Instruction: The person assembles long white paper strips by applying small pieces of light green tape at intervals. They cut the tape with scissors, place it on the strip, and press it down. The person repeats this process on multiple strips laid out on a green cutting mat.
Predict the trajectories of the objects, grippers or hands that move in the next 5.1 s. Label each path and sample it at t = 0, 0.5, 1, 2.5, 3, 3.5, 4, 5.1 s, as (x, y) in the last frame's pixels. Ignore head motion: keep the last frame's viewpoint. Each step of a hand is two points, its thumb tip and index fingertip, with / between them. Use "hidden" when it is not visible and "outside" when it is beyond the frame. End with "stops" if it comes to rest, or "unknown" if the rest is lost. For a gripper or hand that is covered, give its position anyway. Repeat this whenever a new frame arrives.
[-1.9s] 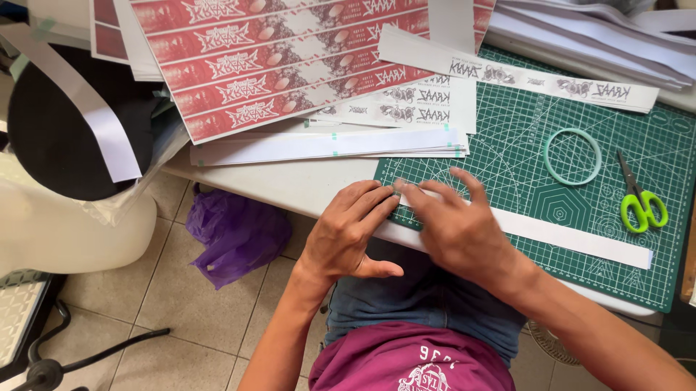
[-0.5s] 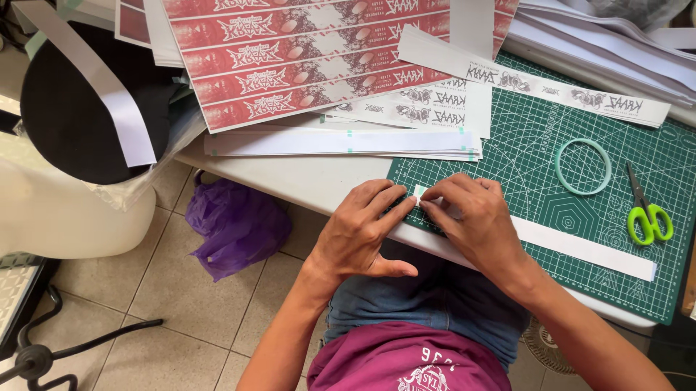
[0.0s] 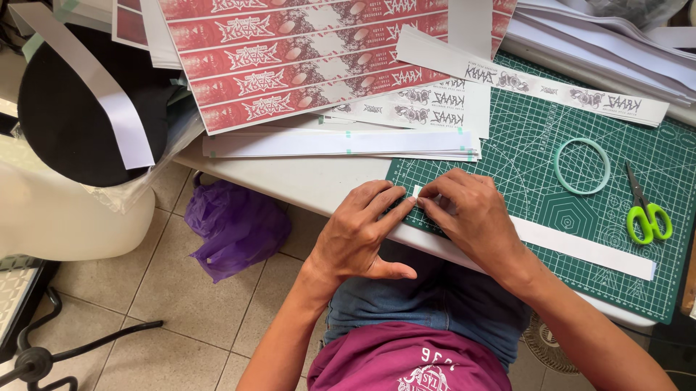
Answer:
left hand: (420, 278)/(408, 197) (424, 285)/(413, 205) (428, 281)/(416, 208) (468, 274)/(443, 220) (555, 311)/(546, 242) (560, 307)/(547, 238) stops
right hand: (422, 203)/(425, 198) (422, 201)/(426, 189) (441, 220)/(430, 197) (597, 262)/(595, 244) (570, 257)/(566, 230) (567, 252)/(564, 231) (570, 243)/(562, 219) (572, 277)/(568, 252)

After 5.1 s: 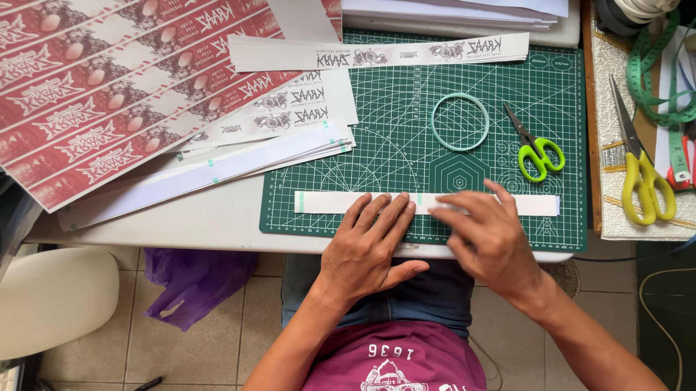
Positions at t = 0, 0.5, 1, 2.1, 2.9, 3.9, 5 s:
white strip with green tape: (426, 203) (426, 203) (426, 203) (426, 203) (426, 203) (399, 209) (397, 205)
left hand: (431, 268)/(407, 203) (430, 269)/(407, 202) (427, 267)/(406, 202) (428, 268)/(404, 200) (425, 270)/(407, 206) (511, 283)/(493, 216) (553, 282)/(527, 210)
right hand: (450, 232)/(435, 210) (423, 237)/(424, 220) (422, 215)/(424, 207) (427, 229)/(417, 202) (440, 242)/(424, 210) (572, 223)/(569, 201) (559, 214)/(550, 199)

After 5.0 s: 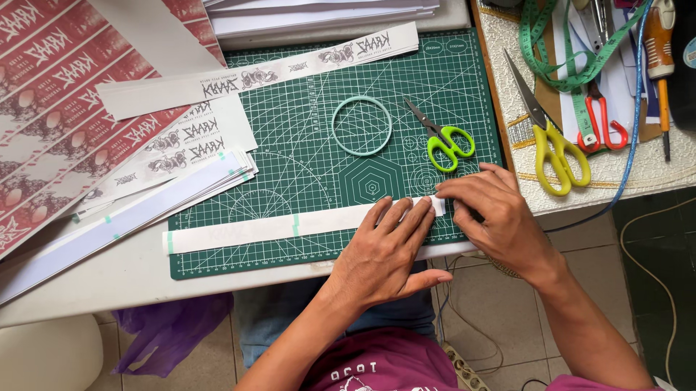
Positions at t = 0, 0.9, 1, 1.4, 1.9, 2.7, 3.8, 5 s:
white strip with green tape: (307, 224) (307, 224) (307, 224) (307, 224) (307, 224) (307, 224) (307, 224) (324, 221)
left hand: (452, 280)/(424, 207) (453, 276)/(423, 207) (452, 275)/(422, 208) (453, 280)/(426, 212) (452, 277)/(425, 208) (451, 277)/(423, 207) (451, 276)/(423, 207) (432, 304)/(427, 249)
right hand: (455, 205)/(442, 192) (451, 228)/(430, 203) (450, 239)/(429, 208) (479, 233)/(456, 203) (451, 237)/(447, 221) (441, 214)/(443, 203) (463, 235)/(443, 207) (440, 255)/(441, 226)

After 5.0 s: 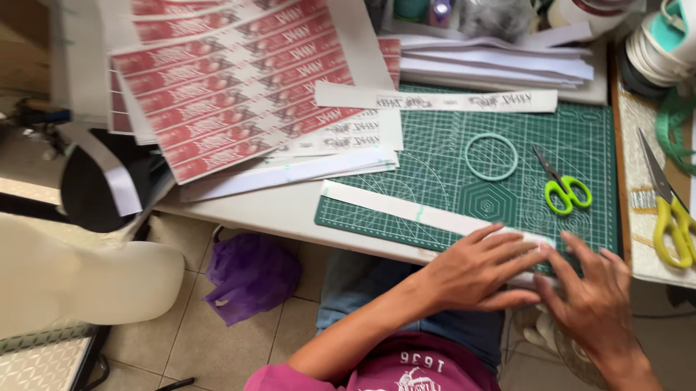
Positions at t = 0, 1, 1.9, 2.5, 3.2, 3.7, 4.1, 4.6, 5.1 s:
white strip with green tape: (437, 218) (500, 269) (519, 197) (320, 174) (279, 165) stops
white paper strip with black print: (435, 101) (435, 101) (435, 101) (435, 101) (435, 101) (435, 101) (435, 101) (411, 89) (413, 87)
left hand: (533, 299)/(541, 250) (422, 265)/(414, 234) (349, 242)/(349, 238) (196, 215)/(206, 215) (160, 181)/(170, 184) (156, 195)/(165, 186) (162, 214)/(168, 200) (351, 173)/(347, 157) (361, 176)/(356, 160)
right hand: (538, 278)/(548, 249) (659, 327)/outside outside (413, 137)/(414, 103) (359, 137)/(362, 110) (382, 146)/(383, 128) (451, 176)/(453, 168) (506, 84)/(514, 57) (506, 89)/(517, 64)

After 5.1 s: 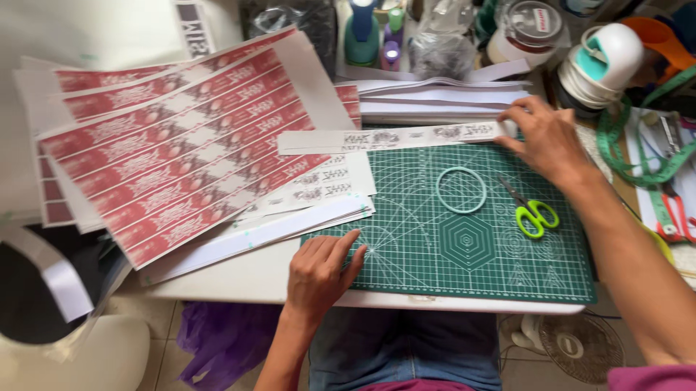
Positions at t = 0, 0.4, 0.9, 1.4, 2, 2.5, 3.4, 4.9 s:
white paper strip with black print: (391, 138) (422, 185) (464, 275) (455, 276) (440, 282) (417, 277) stops
left hand: (362, 247)/(355, 231) (358, 253)/(352, 240) (421, 296)/(408, 261) (429, 335)/(407, 282) (401, 321)/(372, 271) (386, 315)/(360, 265) (379, 314)/(351, 258) outside
right hand: (487, 138)/(493, 114) (520, 230)/(523, 196) (583, 346)/(573, 308) (574, 317)/(567, 286) (565, 303)/(558, 274) (569, 311)/(569, 285) (526, 135)/(530, 126) (671, 374)/(676, 361)

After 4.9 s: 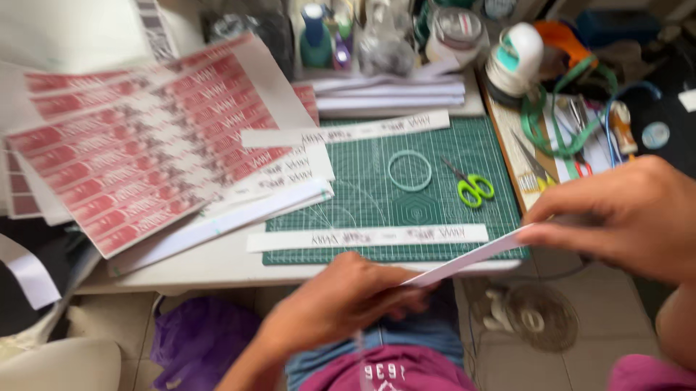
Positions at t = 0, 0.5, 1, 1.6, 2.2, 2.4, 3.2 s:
plain white strip: (435, 276) (397, 289) (381, 237) (383, 215) (384, 215) (384, 216) (383, 222)
left hand: (405, 294)/(426, 278) (300, 296)/(306, 292) (290, 241)/(286, 235) (289, 223)/(285, 218) (288, 225)/(282, 222) (287, 227)/(281, 226) (282, 233)/(276, 230)
right hand: (525, 243)/(530, 236) (522, 287)/(519, 285) (500, 230)/(499, 223) (485, 208)/(492, 201) (482, 207)/(490, 198) (481, 207)/(491, 196) (473, 224)/(479, 215)

